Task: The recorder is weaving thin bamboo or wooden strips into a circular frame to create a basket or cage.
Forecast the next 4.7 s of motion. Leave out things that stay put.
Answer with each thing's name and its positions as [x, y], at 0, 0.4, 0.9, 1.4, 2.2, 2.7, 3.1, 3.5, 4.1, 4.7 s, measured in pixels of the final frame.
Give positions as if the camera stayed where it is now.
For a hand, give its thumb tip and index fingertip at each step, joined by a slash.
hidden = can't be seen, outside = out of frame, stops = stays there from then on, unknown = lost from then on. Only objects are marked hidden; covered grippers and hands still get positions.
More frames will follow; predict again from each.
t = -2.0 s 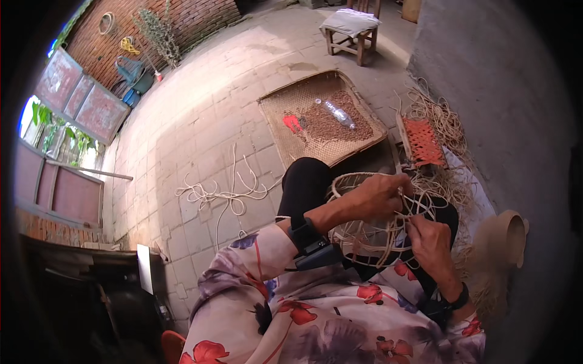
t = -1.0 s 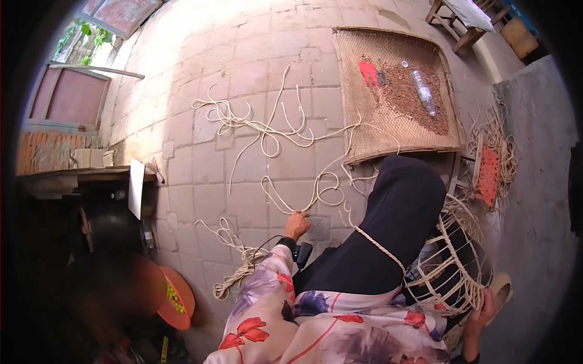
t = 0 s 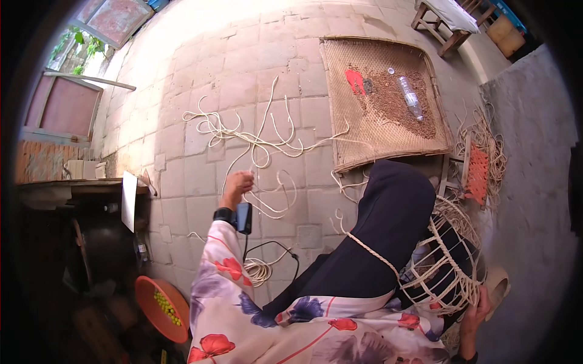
round wicker basket frame: [441, 257] [438, 258] [445, 262] [449, 268] [451, 278] [450, 276] [449, 280] [452, 279] stops
long beige weaving strand: [278, 196] [245, 157] [224, 74] [486, 238] [474, 295] [448, 298] [470, 309] [472, 294] [473, 297] [513, 286]
left hand: [250, 174]/[250, 174] [210, 143]/[209, 146] [120, 14]/[130, 14] [504, 60]/[494, 53] [463, 274]/[462, 266] [466, 275]/[463, 267] [466, 274]/[463, 267] [464, 278]/[462, 271] [463, 275]/[462, 271] [465, 277]/[466, 267]
right hand: [476, 291]/[473, 290] [474, 290]/[471, 288] [473, 288]/[470, 286] [470, 283]/[471, 279] [468, 303]/[472, 306] [460, 343]/[459, 344] [468, 311]/[467, 310] [483, 326]/[479, 327] [483, 248]/[493, 231] [528, 271]/[533, 258]

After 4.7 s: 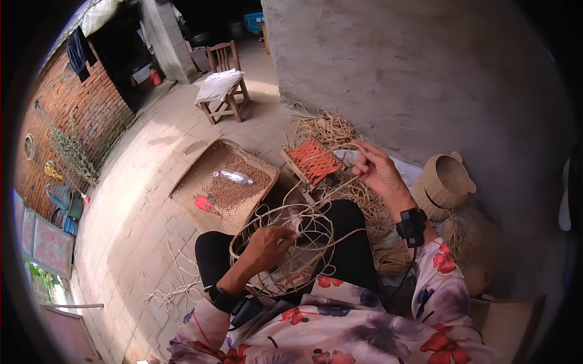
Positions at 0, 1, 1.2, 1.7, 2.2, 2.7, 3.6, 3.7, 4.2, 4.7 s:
long beige weaving strand: [335, 188] [392, 208] [326, 200] [336, 210] [349, 235] [291, 229] [334, 187] [346, 218] [285, 209] [327, 216]
left hand: [289, 242]/[291, 235] [278, 245]/[277, 243] [286, 242]/[285, 241] [283, 242]/[281, 242] [286, 242]/[284, 240] [286, 242]/[286, 239] [284, 242]/[282, 242] [286, 241]/[283, 241] [289, 242]/[286, 242] [290, 243]/[288, 238]
right hand: [365, 151]/[354, 142] [476, 159]/[472, 159] [378, 166]/[379, 168] [380, 202]/[376, 199] [450, 222]/[453, 215] [260, 209]/[267, 221] [380, 132]/[376, 127] [394, 133]/[395, 129] [287, 173]/[284, 190] [286, 181]/[282, 199]

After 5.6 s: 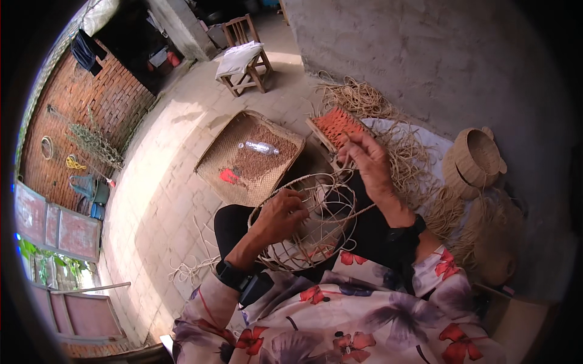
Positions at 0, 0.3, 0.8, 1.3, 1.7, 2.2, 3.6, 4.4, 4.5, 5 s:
round wicker basket frame: [303, 225] [300, 225] [300, 224] [298, 226] [298, 231] [303, 228] [304, 228] [291, 218] [287, 216] [289, 221]
long beige weaving strand: [341, 184] [317, 206] [313, 214] [313, 216] [303, 219] [312, 219] [314, 209] [399, 182] [405, 179] [320, 202]
left hand: [304, 212]/[305, 210] [302, 213]/[305, 220] [304, 218]/[305, 222] [302, 222]/[300, 224] [301, 229]/[298, 229] [305, 225]/[301, 221] [302, 217]/[302, 221] [279, 205]/[277, 208] [284, 195]/[282, 199] [287, 200]/[284, 205]
right hand: [344, 148]/[337, 150] [330, 206]/[327, 201] [323, 214]/[327, 212] [323, 228]/[328, 225] [305, 215]/[308, 210] [309, 214]/[311, 210] [326, 212]/[333, 210] [508, 157]/[504, 159] [537, 172]/[533, 171] [343, 220]/[349, 208]

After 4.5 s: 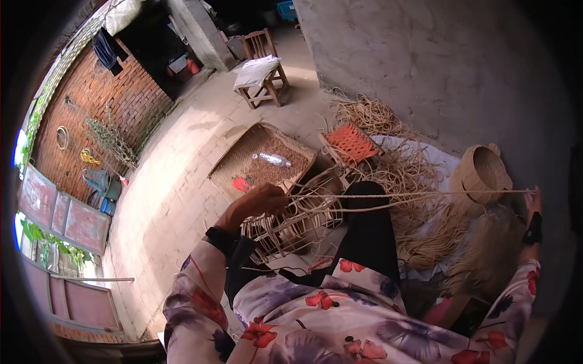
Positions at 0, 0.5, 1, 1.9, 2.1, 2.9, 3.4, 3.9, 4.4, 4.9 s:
round wicker basket frame: [291, 223] [293, 228] [293, 224] [286, 227] [277, 217] [287, 219] [285, 220] [218, 178] [238, 178] [244, 185]
long beige weaving strand: [405, 194] [323, 212] [329, 208] [303, 211] [332, 201] [307, 219] [295, 221] [346, 179] [341, 196] [343, 188]
left hand: [289, 203]/[288, 207] [292, 208]/[289, 213] [289, 205]/[287, 209] [281, 202]/[278, 210] [267, 192]/[265, 201] [273, 195]/[271, 205] [262, 190]/[263, 199] [186, 159]/[189, 164] [206, 153]/[207, 160] [212, 160]/[214, 167]
right hand: [538, 186]/[534, 186] [343, 229]/[349, 218] [361, 245]/[359, 241] [322, 218]/[325, 220] [359, 224]/[361, 220] [315, 244]/[313, 239] [317, 244]/[307, 237] [452, 188]/[452, 191] [364, 182]/[365, 176] [381, 177]/[377, 186]

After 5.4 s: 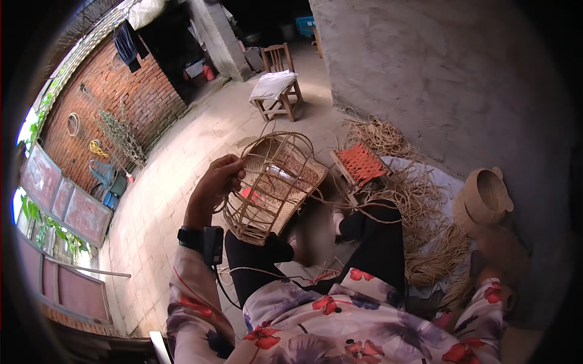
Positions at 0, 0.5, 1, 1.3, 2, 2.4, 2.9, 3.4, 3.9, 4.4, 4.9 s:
round wicker basket frame: [271, 187] [285, 195] [284, 206] [292, 215] [306, 246] [312, 246] [308, 246] [313, 246] stops
long beige weaving strand: [369, 207] [324, 202] [374, 205] [314, 237] [319, 224] [312, 215] [312, 216] [322, 255] stops
left hand: [240, 159]/[241, 166] [258, 169]/[259, 176] [267, 178]/[267, 185] [288, 191]/[287, 198] [312, 224]/[311, 224] [311, 223]/[312, 224] [312, 223]/[311, 227] [317, 230]/[316, 234] [317, 234]/[312, 229] [316, 234]/[316, 232] [319, 234]/[319, 231]
right hand: [475, 228]/[481, 226] [335, 204]/[329, 207] [420, 210]/[427, 200] [327, 257]/[321, 239] [326, 246]/[333, 251] [310, 203]/[317, 208] [317, 197]/[323, 196] [334, 280]/[322, 270] [336, 286]/[322, 274] [335, 286]/[322, 270] [339, 269]/[332, 254]

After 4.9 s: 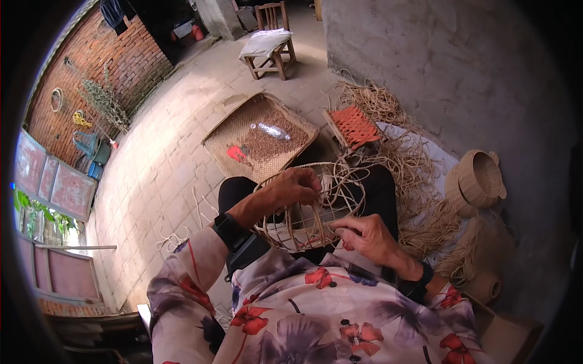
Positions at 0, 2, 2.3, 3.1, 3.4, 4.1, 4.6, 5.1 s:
long beige weaving strand: [321, 218] [378, 180] [410, 185] [349, 217] [405, 214] [350, 220] [372, 194] [329, 192]
left hand: [317, 196]/[316, 192] [312, 193]/[305, 197] [308, 194]/[301, 196] [314, 194]/[305, 200] [315, 194]/[308, 201] stops
right hand: [337, 237]/[330, 220] [436, 161]/[437, 156] [509, 186]/[511, 186] [377, 225]/[377, 227] [494, 210]/[495, 213] [373, 231]/[379, 230] [466, 228]/[471, 229] [337, 196]/[338, 183]

